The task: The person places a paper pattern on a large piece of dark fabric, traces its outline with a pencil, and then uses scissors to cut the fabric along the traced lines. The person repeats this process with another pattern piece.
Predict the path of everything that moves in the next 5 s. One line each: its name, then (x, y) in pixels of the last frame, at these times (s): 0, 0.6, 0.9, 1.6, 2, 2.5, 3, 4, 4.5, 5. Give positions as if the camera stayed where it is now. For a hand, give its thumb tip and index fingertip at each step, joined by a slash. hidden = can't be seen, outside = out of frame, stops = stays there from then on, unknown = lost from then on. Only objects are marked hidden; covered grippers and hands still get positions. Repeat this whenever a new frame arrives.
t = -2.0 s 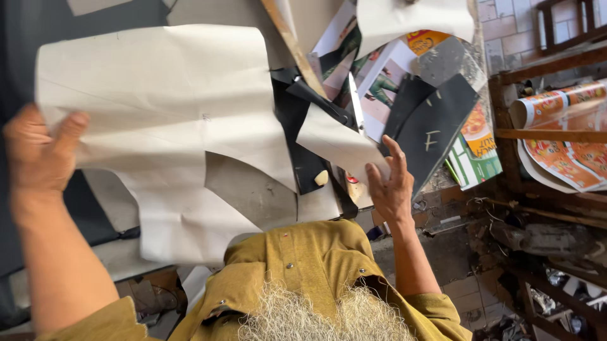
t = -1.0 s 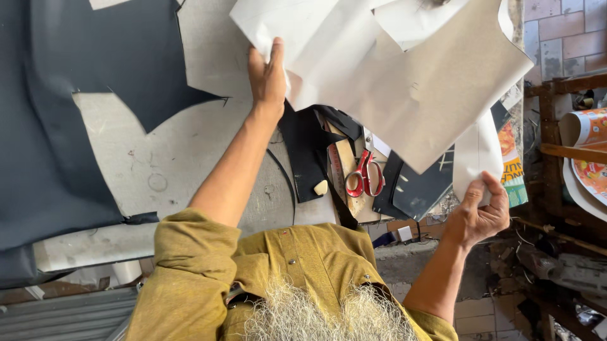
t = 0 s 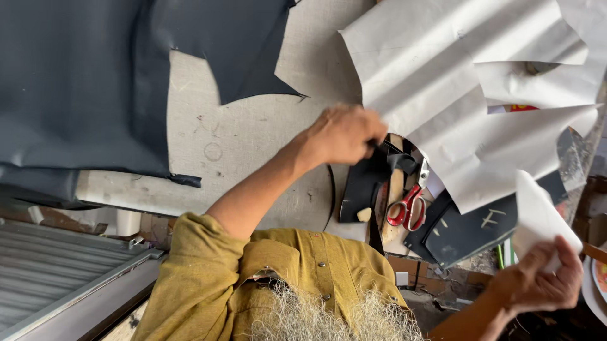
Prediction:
small white paper pattern: (541, 218) (334, 151) (306, 155) (282, 157) (285, 172) (268, 167) (261, 54) (255, 54) (249, 49) (371, 134)
black fabric offcut strip: (365, 180) (392, 134) stops
left hand: (370, 144)/(377, 135) (328, 148)/(332, 143) (296, 147)/(302, 139) (255, 168)/(258, 160) (260, 178)/(261, 172) (238, 151)/(244, 142) (230, 16)/outside (150, 3)/outside (253, 80)/(262, 47) (315, 66)/(319, 52)
right hand: (549, 243)/(555, 237) (346, 195)/(368, 171) (316, 195)/(331, 173) (300, 152)/(314, 146) (298, 172)/(312, 163) (301, 180)/(311, 172) (282, 81)/(305, 74) (281, 88)/(303, 79) (276, 83)/(298, 77) (403, 163)/(409, 166)

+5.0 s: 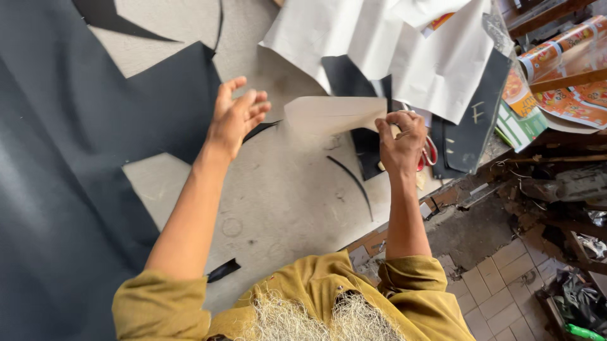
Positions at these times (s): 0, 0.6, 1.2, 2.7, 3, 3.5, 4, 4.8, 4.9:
large white paper pattern: (384, 47) (364, 31) (228, 165) (244, 233) (239, 226) stops
small white paper pattern: (334, 116) (334, 115) (395, 93) (231, 140) (236, 140) (224, 151) stops
black fabric offcut strip: (353, 90) (353, 90) (353, 90) (353, 90) (353, 90) (353, 90) (371, 101) (401, 66) (401, 66)
left hand: (251, 90)/(242, 78) (256, 41)/outside (219, 257)/(185, 263) (241, 189)/(230, 164) (235, 191)/(224, 166) (229, 198)/(219, 178) (227, 200)/(215, 183) stops
right hand: (376, 120)/(382, 119) (379, 132)/(384, 131) (404, 112)/(413, 114) (262, 163)/(269, 151) (264, 165)/(268, 154) (304, 157)/(301, 146) (383, 95)/(395, 78) (390, 151)/(393, 144) (392, 151)/(394, 143)

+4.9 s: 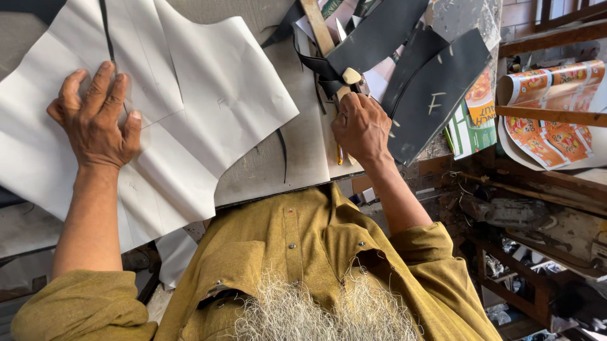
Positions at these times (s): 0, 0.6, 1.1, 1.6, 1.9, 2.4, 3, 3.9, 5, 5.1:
yellow pen: (340, 153) (335, 136) (257, 68) (166, 68) (155, 90) (120, 26) (121, 32) (133, 31) (177, 103) (176, 102)
left hand: (132, 112)/(125, 86) (135, 109)/(128, 73) (139, 109)/(130, 75) (142, 107)/(118, 67) (150, 108)/(116, 67) (146, 108)/(126, 69) (146, 110)/(128, 76) (148, 112)/(128, 77) (147, 106)/(128, 73) (154, 105)/(134, 74)
right hand: (343, 117)/(347, 109) (352, 135)/(332, 132) (248, 87)/(255, 71) (147, 69)/(146, 60) (155, 86)/(136, 75) (107, 40)/(111, 39) (116, 48)/(118, 47) (127, 47)/(128, 46) (163, 104)/(162, 99) (160, 103)/(159, 98)

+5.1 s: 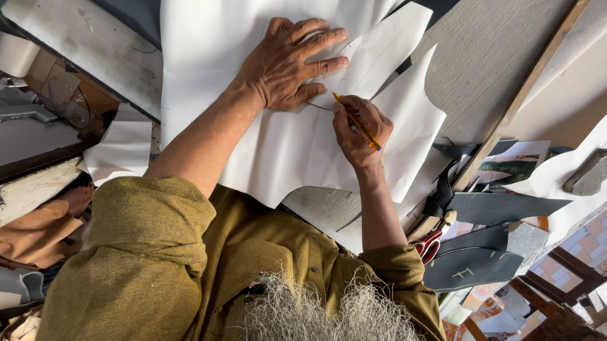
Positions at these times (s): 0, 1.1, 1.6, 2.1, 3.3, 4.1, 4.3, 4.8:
yellow pen: (357, 121) (355, 124) (355, 124) (388, 122) (399, 125) (407, 124) (403, 119) (408, 123)
right hand: (339, 103)/(343, 100) (336, 111)/(338, 106) (335, 114)/(337, 109) (367, 109)/(368, 105) (380, 112)/(382, 111) (387, 109)/(388, 108) (385, 103)/(388, 100) (390, 108)/(392, 108)

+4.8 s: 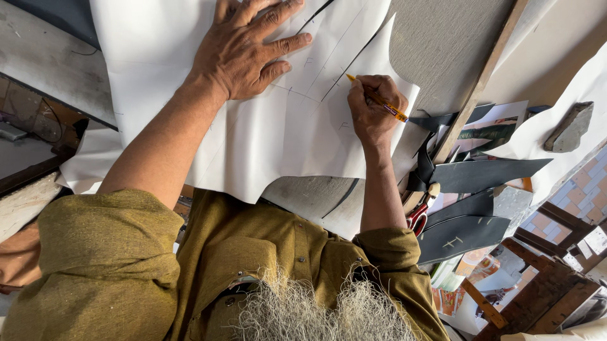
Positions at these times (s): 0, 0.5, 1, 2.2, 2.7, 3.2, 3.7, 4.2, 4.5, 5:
large white paper pattern: (250, 104) (250, 104) (250, 104) (258, 78) (383, 109) (472, 131) (508, 118) (497, 134) stops
small white paper pattern: (334, 45) (334, 45) (343, 31) (422, 259) (486, 295) (484, 255) (491, 219) (332, 88) (331, 62) outside
yellow pen: (377, 98) (353, 103) (307, 84) (424, 300) (472, 336) (452, 300) (437, 274) (349, 182) (395, 173) (408, 179)
right hand: (357, 83)/(360, 83) (336, 84)/(342, 72) (308, 76)/(312, 63) (436, 276)/(441, 279) (477, 310)/(486, 315) (456, 281)/(466, 286) (445, 250)/(449, 251) (354, 167)/(358, 161) (394, 171)/(397, 172) (403, 184)/(406, 192)

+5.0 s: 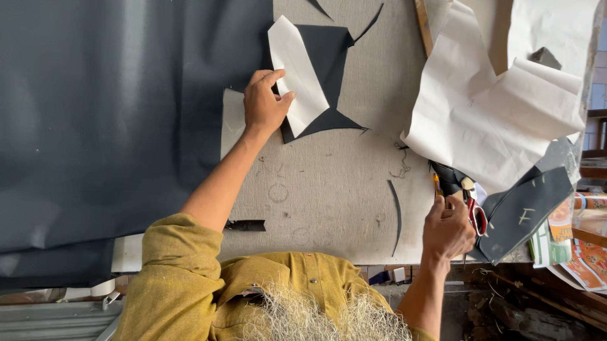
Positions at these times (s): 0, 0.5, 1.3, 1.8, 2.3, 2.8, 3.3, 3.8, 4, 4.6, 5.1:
large white paper pattern: (484, 109) (484, 109) (484, 109) (484, 109) (484, 109) (484, 109) (484, 109) (484, 109) (484, 109) (439, 127) (420, 184)
small white paper pattern: (298, 78) (313, 123) (301, 61) (277, 72) (286, 65) stops
yellow pen: (437, 188) (442, 199) (442, 199) (442, 199) (442, 199) (442, 199) (442, 199) (442, 199) (442, 199) hidden hidden
left hand: (293, 94)/(283, 72) (288, 135)/(301, 102) (303, 73)/(299, 47) (250, 61)/(242, 46) (264, 42)/(259, 27) (304, 100)/(299, 65) (304, 102)/(298, 67) (303, 99)/(296, 63) (304, 97)/(298, 62) (304, 97)/(300, 63) (342, 116)/(374, 80)
right hand: (436, 193)/(444, 197) (342, 100)/(360, 81) (306, 61)/(314, 50) (323, 83)/(335, 76) (323, 92)/(339, 84) (327, 93)/(336, 85) (332, 110)/(332, 95) (359, 107)/(378, 85) (403, 117)/(442, 91) (415, 186)/(404, 178) (401, 252)/(395, 241)

